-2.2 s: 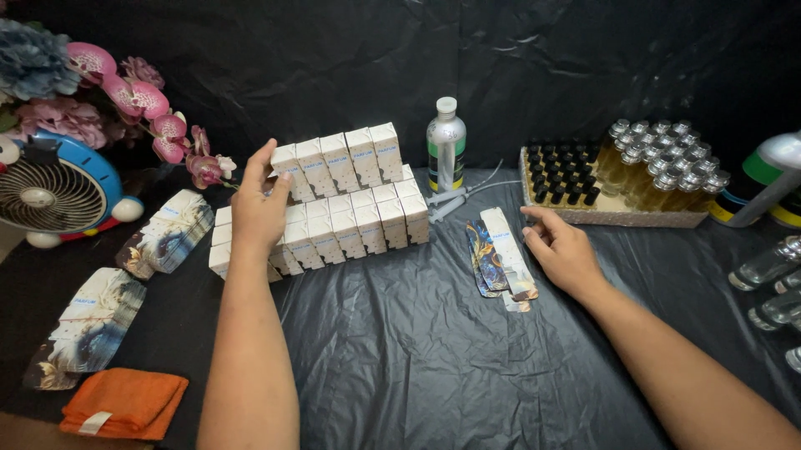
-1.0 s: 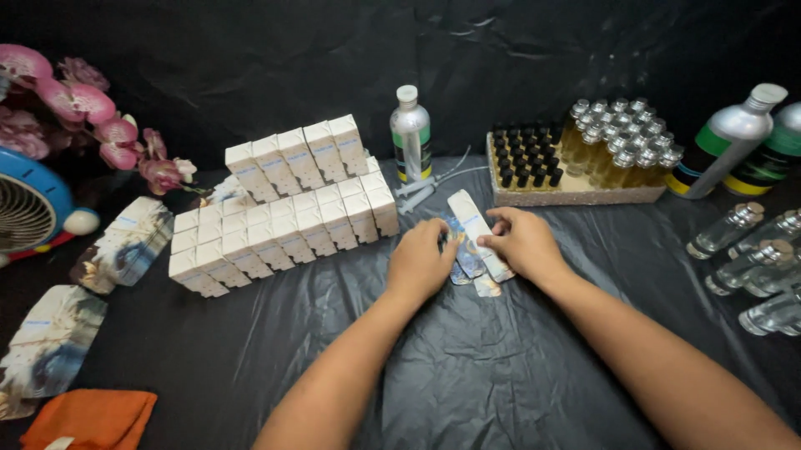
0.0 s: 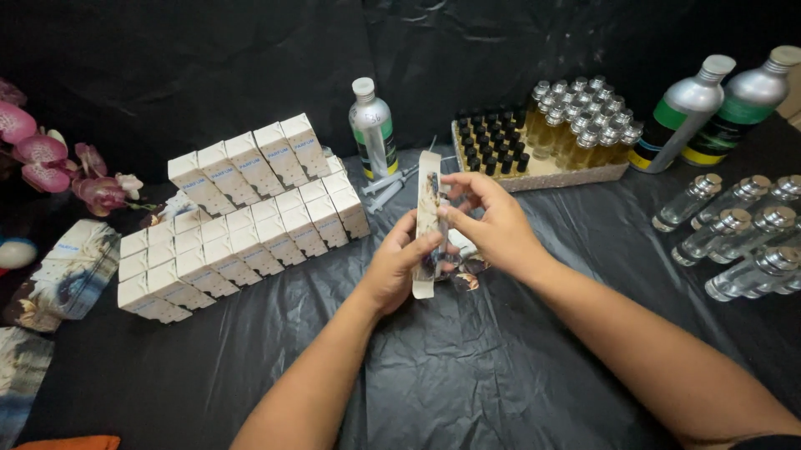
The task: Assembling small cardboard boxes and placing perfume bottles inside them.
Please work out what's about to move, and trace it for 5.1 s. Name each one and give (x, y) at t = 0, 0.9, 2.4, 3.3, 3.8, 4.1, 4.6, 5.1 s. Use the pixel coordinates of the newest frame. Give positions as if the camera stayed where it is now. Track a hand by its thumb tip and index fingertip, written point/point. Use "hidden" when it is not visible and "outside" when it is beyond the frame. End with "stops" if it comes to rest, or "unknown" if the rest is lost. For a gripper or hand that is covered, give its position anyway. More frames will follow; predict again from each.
white printed perfume box: (429, 225) (432, 235) (451, 203) (458, 207) (445, 235) (451, 200) (443, 215) (442, 232)
left hand: (442, 233)/(441, 208) (454, 251)/(448, 212) (451, 241)/(446, 239) (460, 246)/(454, 244) (444, 248)/(444, 243) (422, 235)/(402, 185) (441, 227)/(411, 171) (437, 233)/(417, 177)
right hand: (443, 212)/(445, 181) (447, 227)/(453, 211) (449, 213)/(459, 158) (462, 190)/(478, 149) (478, 241)/(430, 214) (435, 239)/(434, 195) (431, 257)/(436, 181) (457, 198)/(438, 171)

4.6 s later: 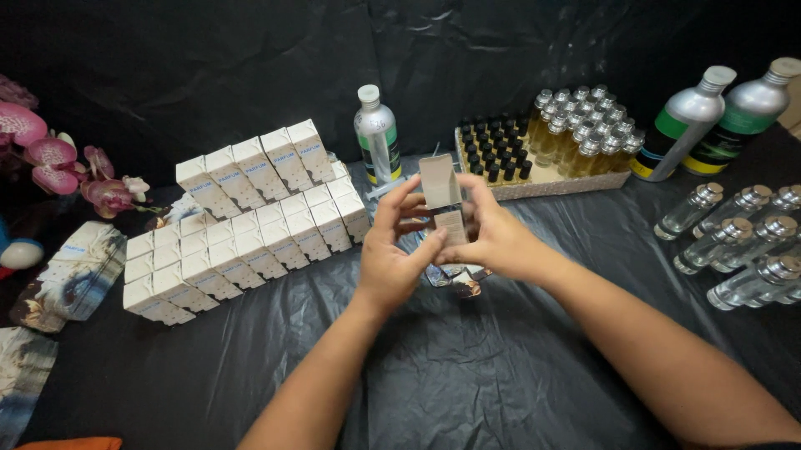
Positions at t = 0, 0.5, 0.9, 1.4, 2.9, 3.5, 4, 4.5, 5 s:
white printed perfume box: (447, 220) (445, 237) (447, 243) (447, 248) (456, 258) (450, 251) (448, 249) (448, 248) (433, 221)
left hand: (444, 232)/(416, 176) (441, 238)/(421, 182) (441, 239)/(425, 187) (440, 242)/(433, 199) (450, 249)/(448, 215) (444, 244)/(427, 214) (440, 240)/(425, 212) (440, 235)/(427, 202) (415, 223)/(405, 184)
right hand: (434, 262)/(440, 186) (461, 203)/(442, 177) (459, 199)/(439, 191) (457, 201)/(445, 198) (463, 197)/(458, 185) (458, 198)/(443, 188) (453, 203)/(440, 192) (452, 213)/(441, 206) (462, 226)/(444, 188)

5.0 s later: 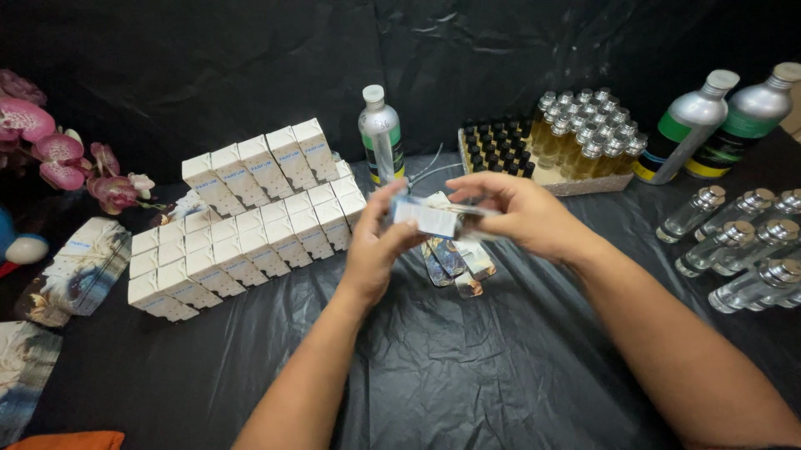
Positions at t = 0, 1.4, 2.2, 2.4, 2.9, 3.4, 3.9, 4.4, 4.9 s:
white printed perfume box: (436, 220) (439, 231) (439, 230) (436, 229) (443, 235) (442, 241) stops
small black-capped perfume bottle: hidden hidden (532, 116) (521, 110) (458, 195) (443, 222) hidden hidden hidden
left hand: (418, 222)/(408, 183) (441, 252)/(430, 232) (443, 251)/(431, 231) (439, 249)/(427, 230) (446, 257)/(432, 221) (449, 250)/(434, 220) (447, 251)/(424, 200) (442, 243)/(425, 194) (445, 247)/(433, 206)
right hand: (465, 225)/(446, 188) (548, 158)/(527, 137) (540, 100)/(541, 95) (537, 95)/(533, 80) (471, 180)/(464, 158) (439, 213)/(434, 196) (437, 213)/(429, 178) (438, 228)/(428, 185) (436, 210)/(444, 151)

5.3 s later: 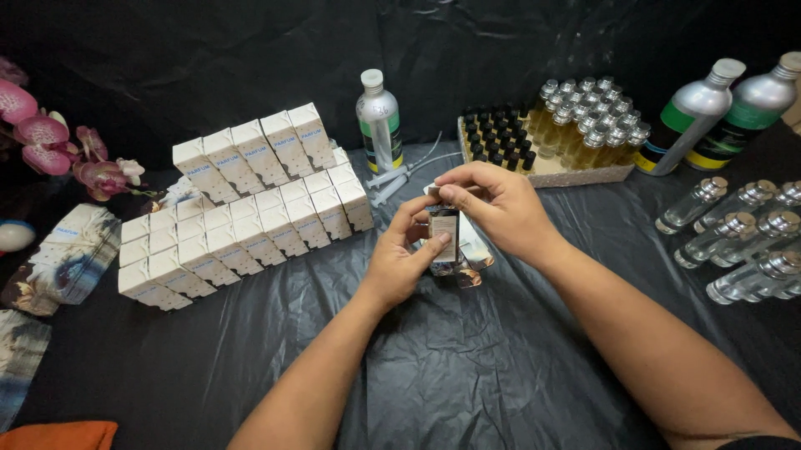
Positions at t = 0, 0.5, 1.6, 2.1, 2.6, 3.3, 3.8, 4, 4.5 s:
white printed perfume box: (443, 238) (452, 245) (442, 236) (435, 233) (439, 217) (443, 213) (248, 137) (132, 157) (167, 185)
left hand: (445, 237)/(435, 197) (455, 247)/(448, 206) (446, 238)/(426, 196) (440, 231)/(416, 189) (422, 217)/(420, 198) (442, 222)/(421, 165) (259, 157)/(204, 119) (139, 172)/(79, 143) (170, 196)/(124, 159)
right hand: (442, 189)/(437, 181) (449, 191)/(445, 183) (453, 194)/(436, 187) (443, 207)/(429, 193) (455, 191)/(443, 182) (444, 209)/(442, 152) (453, 198)/(448, 192) (461, 202)/(457, 204) (463, 202)/(455, 198)

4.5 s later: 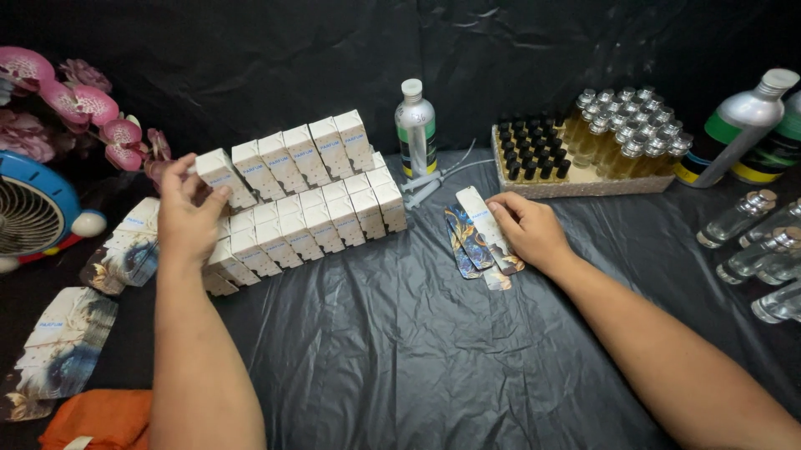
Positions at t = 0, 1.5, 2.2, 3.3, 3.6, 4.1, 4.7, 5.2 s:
white printed perfume box: (487, 230) (487, 230) (487, 230) (477, 223) (475, 224) (454, 213) (467, 248) (480, 239)
left hand: (227, 191)/(191, 157) (235, 189)/(208, 157) (218, 176)/(173, 150) (459, 237)/(453, 229) (461, 237)/(453, 232) (461, 206)/(457, 207) (461, 243)/(485, 227) (487, 249)/(468, 212)
right hand: (495, 206)/(488, 202) (491, 209)/(487, 203) (490, 208)/(492, 202) (494, 235)/(496, 218) (495, 234)/(497, 220) (451, 259)/(458, 218) (467, 239)/(483, 213) (473, 239)/(488, 196)

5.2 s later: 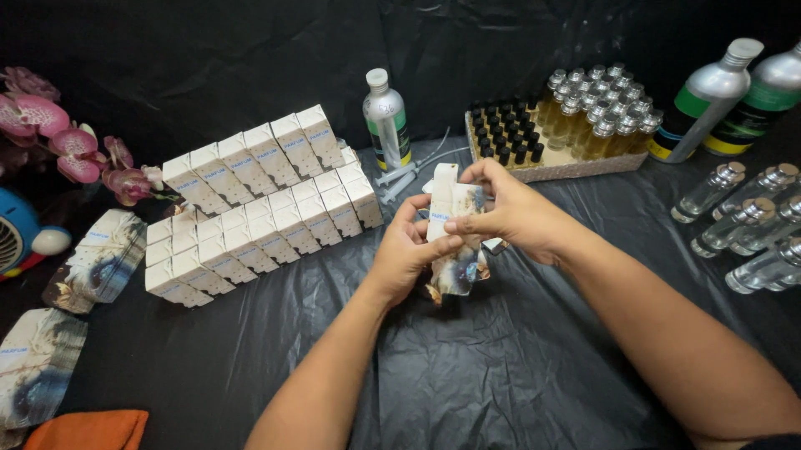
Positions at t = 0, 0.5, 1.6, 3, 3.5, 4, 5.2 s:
white printed perfume box: (453, 230) (453, 192) (459, 192) (440, 216) (446, 227) (469, 246) (460, 238)
left hand: (461, 240)/(441, 203) (462, 230)/(455, 230) (461, 232)/(453, 225) (440, 217)/(413, 167) (441, 221)/(432, 185) (467, 233)/(462, 203) (454, 228)/(435, 201)
right hand: (445, 231)/(458, 186) (446, 203)/(454, 177) (468, 185)/(481, 121) (445, 231)/(454, 170) (449, 224)/(439, 185) (468, 168)/(461, 170) (465, 185)/(445, 180)

